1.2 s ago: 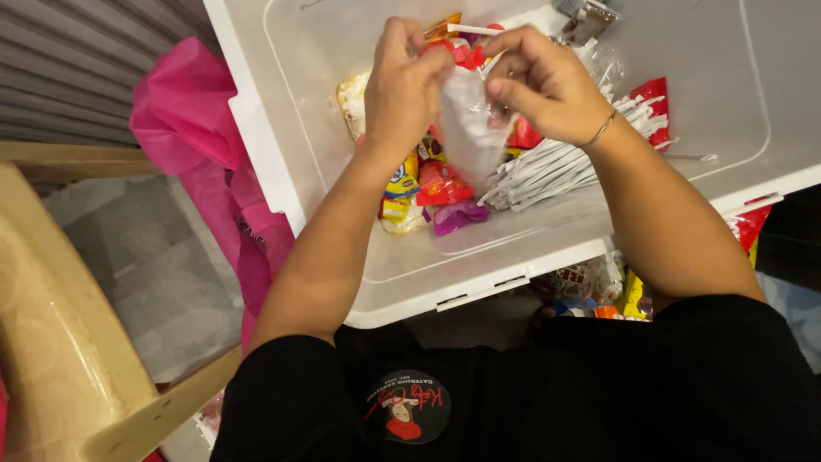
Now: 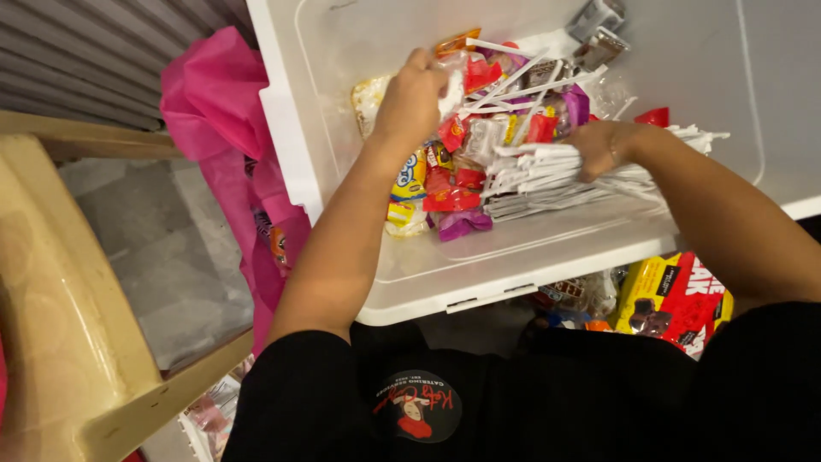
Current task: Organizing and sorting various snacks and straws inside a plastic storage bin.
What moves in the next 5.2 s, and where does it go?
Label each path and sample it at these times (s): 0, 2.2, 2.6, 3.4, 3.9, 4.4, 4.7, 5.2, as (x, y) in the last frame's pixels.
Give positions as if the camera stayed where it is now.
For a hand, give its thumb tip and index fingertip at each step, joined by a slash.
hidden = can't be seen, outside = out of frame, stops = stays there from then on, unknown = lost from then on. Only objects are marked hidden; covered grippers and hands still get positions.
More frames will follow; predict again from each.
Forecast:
clear plastic bag of straws: (445, 103) (444, 119) (437, 115) (446, 116) (436, 113) (440, 119) (452, 124) (445, 152)
bunch of white wrapped straws: (593, 162) hidden (545, 142) (593, 126) (631, 73) (599, 72) (584, 74) (533, 57)
left hand: (433, 92)/(440, 94) (428, 91)/(448, 51) (420, 92)/(444, 52) (435, 89)/(435, 88) (420, 92)/(428, 78) (441, 121)/(433, 79) (439, 104)/(450, 95) (460, 126)/(462, 97)

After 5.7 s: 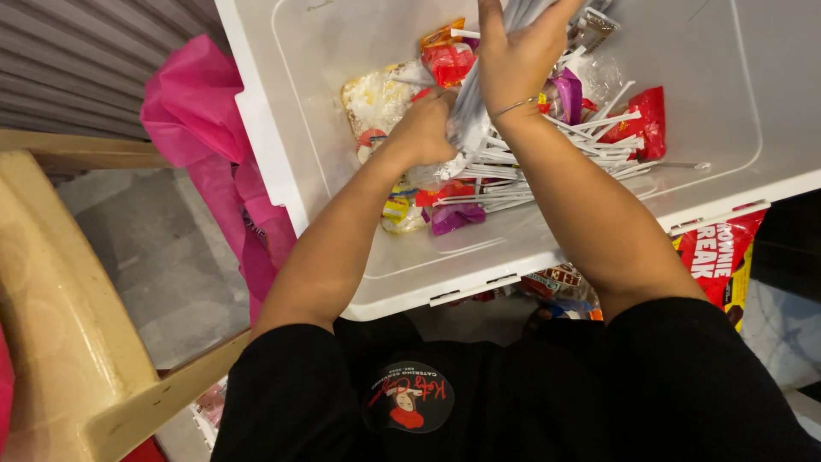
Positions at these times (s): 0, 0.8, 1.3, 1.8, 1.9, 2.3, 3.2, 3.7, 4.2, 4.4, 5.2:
clear plastic bag of straws: (445, 160) (441, 154) (439, 160) (443, 165) (442, 164) (433, 155) (433, 150) (433, 149) (428, 150) (429, 149) (434, 138)
bunch of white wrapped straws: (500, 54) (525, 61) (511, 53) (459, 62) (461, 59) (483, 55) (498, 49) (462, 48) (460, 50) (470, 55) (454, 68)
left hand: (450, 147)/(455, 93) (448, 123)/(452, 102) (439, 140)/(456, 117) (433, 157)/(450, 127) (431, 153)/(445, 122) (438, 138)/(446, 101) (447, 114)/(465, 57) (449, 113)/(464, 53) (451, 106)/(454, 51) (443, 113)/(455, 50) (442, 104)/(435, 38)
right hand: outside (485, 91)/(486, 80) (477, 73)/(484, 59) (431, 113)/(430, 86) (427, 111)/(429, 95) (432, 82)/(443, 85) (453, 57)/(463, 56) (433, 51)/(437, 58) (437, 64)/(445, 61) (441, 92)/(439, 95) (441, 111)/(442, 78)

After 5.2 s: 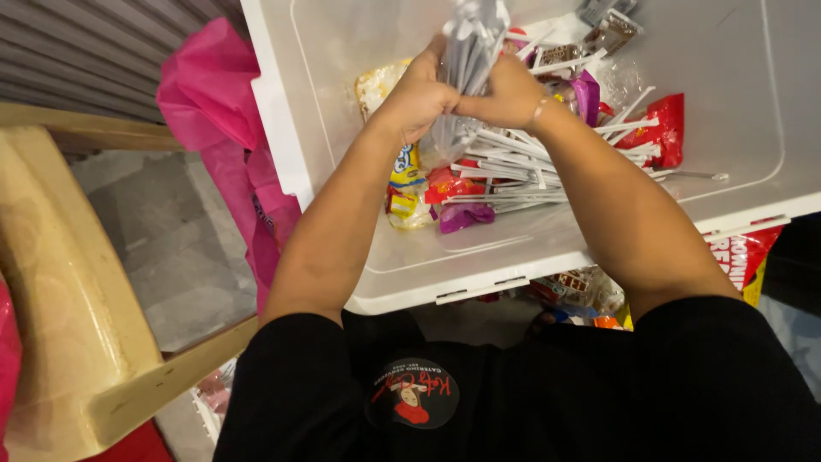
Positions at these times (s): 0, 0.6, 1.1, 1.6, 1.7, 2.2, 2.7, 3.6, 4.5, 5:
clear plastic bag of straws: (446, 135) (448, 124) (440, 119) (437, 112) (447, 114) (455, 117) (455, 121) (445, 119) (460, 135) (448, 129)
bunch of white wrapped straws: (470, 64) (459, 90) hidden hidden hidden hidden hidden hidden hidden hidden
bunch of white wrapped straws: (558, 145) (558, 145) (558, 145) (558, 145) (558, 145) (540, 129) (574, 85) (584, 35) (518, 44) (526, 55)
left hand: (455, 100)/(452, 33) (457, 95)/(472, 35) (448, 90)/(463, 42) (445, 70)/(430, 37) (440, 71)/(433, 52) (439, 90)/(456, 76) (437, 95)/(446, 94) (427, 89)/(430, 86) (442, 138)/(460, 85) (423, 123)/(436, 93)
right hand: (455, 108)/(457, 74) (471, 75)/(483, 15) (447, 107)/(443, 64) (453, 104)/(464, 51) (469, 110)/(463, 88) (521, 163)/(534, 124) (569, 118)/(591, 91) outside (497, 40)/(506, 28) (490, 87)/(494, 71)

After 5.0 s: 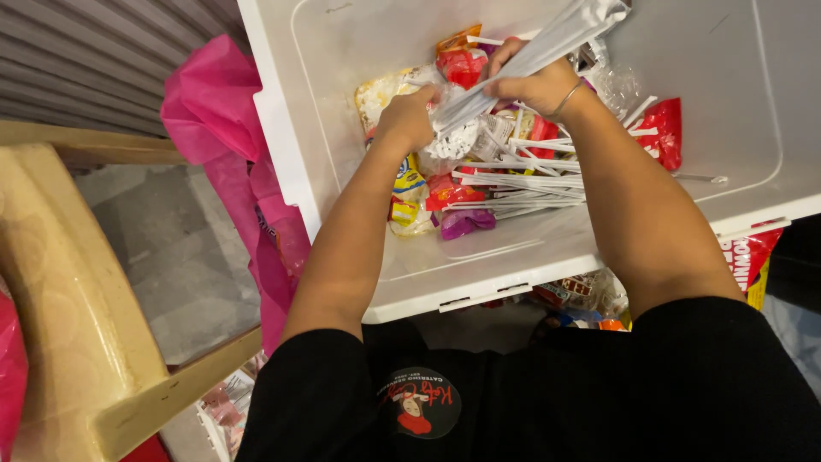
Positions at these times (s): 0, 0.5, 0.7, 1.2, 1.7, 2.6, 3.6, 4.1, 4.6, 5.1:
clear plastic bag of straws: (449, 135) (453, 124) (453, 120) (444, 146) (438, 141) (442, 108) (451, 119) (450, 109) (454, 133) (463, 121)
bunch of white wrapped straws: (526, 64) (531, 67) (534, 60) (475, 68) (447, 84) hidden hidden hidden hidden hidden
bunch of white wrapped straws: hidden hidden (546, 163) (546, 163) (546, 163) (546, 163) (605, 48) (525, 58) (480, 82) (548, 57)
left hand: (424, 129)/(436, 99) (422, 108)/(433, 76) (426, 97)/(442, 71) (453, 123)/(458, 68) (449, 109)/(452, 78) (429, 93)/(426, 37) (441, 85)/(447, 76) (449, 44)/(428, 39) (470, 88)/(475, 80) (469, 67)/(462, 81)
right hand: (490, 93)/(494, 78) (501, 99)/(505, 83) (497, 86)/(505, 70) (459, 111)/(456, 84) (446, 88)/(441, 45) (548, 189)/(549, 136) (576, 75)/(569, 38) (522, 83)/(517, 36) (478, 107)/(485, 87) (532, 62)/(534, 60)

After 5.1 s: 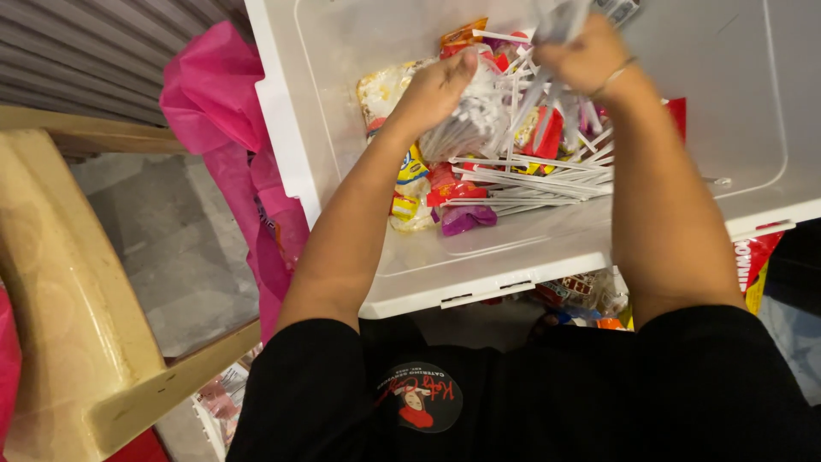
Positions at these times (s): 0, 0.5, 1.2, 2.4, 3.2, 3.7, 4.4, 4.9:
clear plastic bag of straws: (464, 115) (465, 121) (457, 125) (470, 127) (436, 110) (438, 105) (449, 110) (461, 130)
bunch of white wrapped straws: (552, 51) (540, 52) (531, 42) (494, 65) hidden hidden hidden hidden
bunch of white wrapped straws: hidden (539, 174) (539, 174) (539, 174) (539, 174) (539, 174) (611, 119) (580, 76)
left hand: (471, 60)/(464, 74) (449, 108)/(455, 62) (437, 105)/(438, 47) (455, 116)/(464, 51) (407, 83)/(411, 53) (414, 75)/(414, 79) (436, 95)/(439, 52) (499, 105)/(476, 65)
right hand: (535, 56)/(537, 54) outside (489, 48)/(481, 56) (507, 56)/outside (509, 138)/(508, 110) (532, 175)/(534, 156) (601, 133)/(595, 128) (576, 96)/(561, 85)

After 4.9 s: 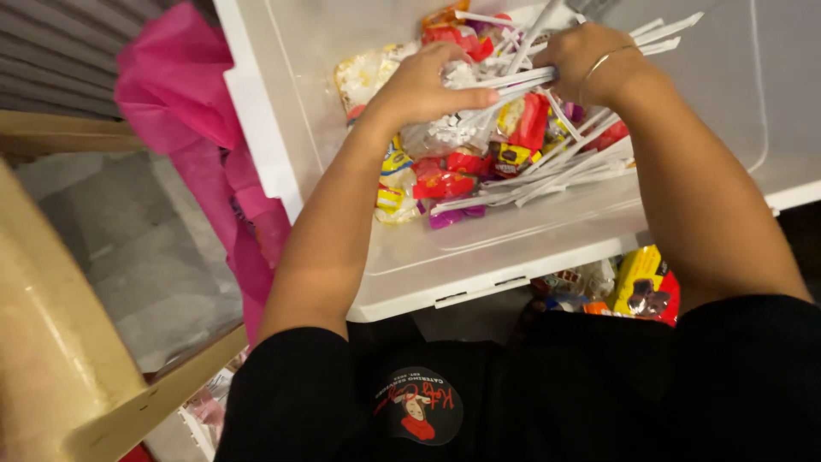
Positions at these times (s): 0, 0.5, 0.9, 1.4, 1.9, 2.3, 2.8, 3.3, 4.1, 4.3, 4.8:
clear plastic bag of straws: (449, 128) (449, 128) (459, 139) (454, 123) (453, 116) (452, 113) (451, 120) (450, 125) (432, 113) (467, 121) (461, 131)
bunch of white wrapped straws: (571, 67) (526, 36) (527, 39) (537, 35) (534, 42) (479, 29) hidden hidden hidden hidden hidden
bunch of white wrapped straws: (564, 176) (564, 176) (564, 176) (564, 176) (564, 176) (564, 176) (564, 176) (542, 191) (610, 70) (597, 68) (535, 57)
left hand: (489, 97)/(464, 55) (454, 54)/(467, 57) (491, 94)/(476, 105) (442, 86)/(447, 73) (443, 96)/(441, 45) (435, 88)/(442, 43) (428, 87)/(445, 51) (428, 85)/(429, 82) (431, 31)/(423, 57) (461, 115)/(460, 52) (468, 119)/(460, 67)
right hand: (563, 86)/(548, 75) (542, 72)/(533, 60) (489, 63)/(490, 43) outside (457, 69)/(465, 71) (480, 29)/outside (472, 58)/(475, 36) (544, 217)/(538, 202) (631, 90)/(641, 57) unknown

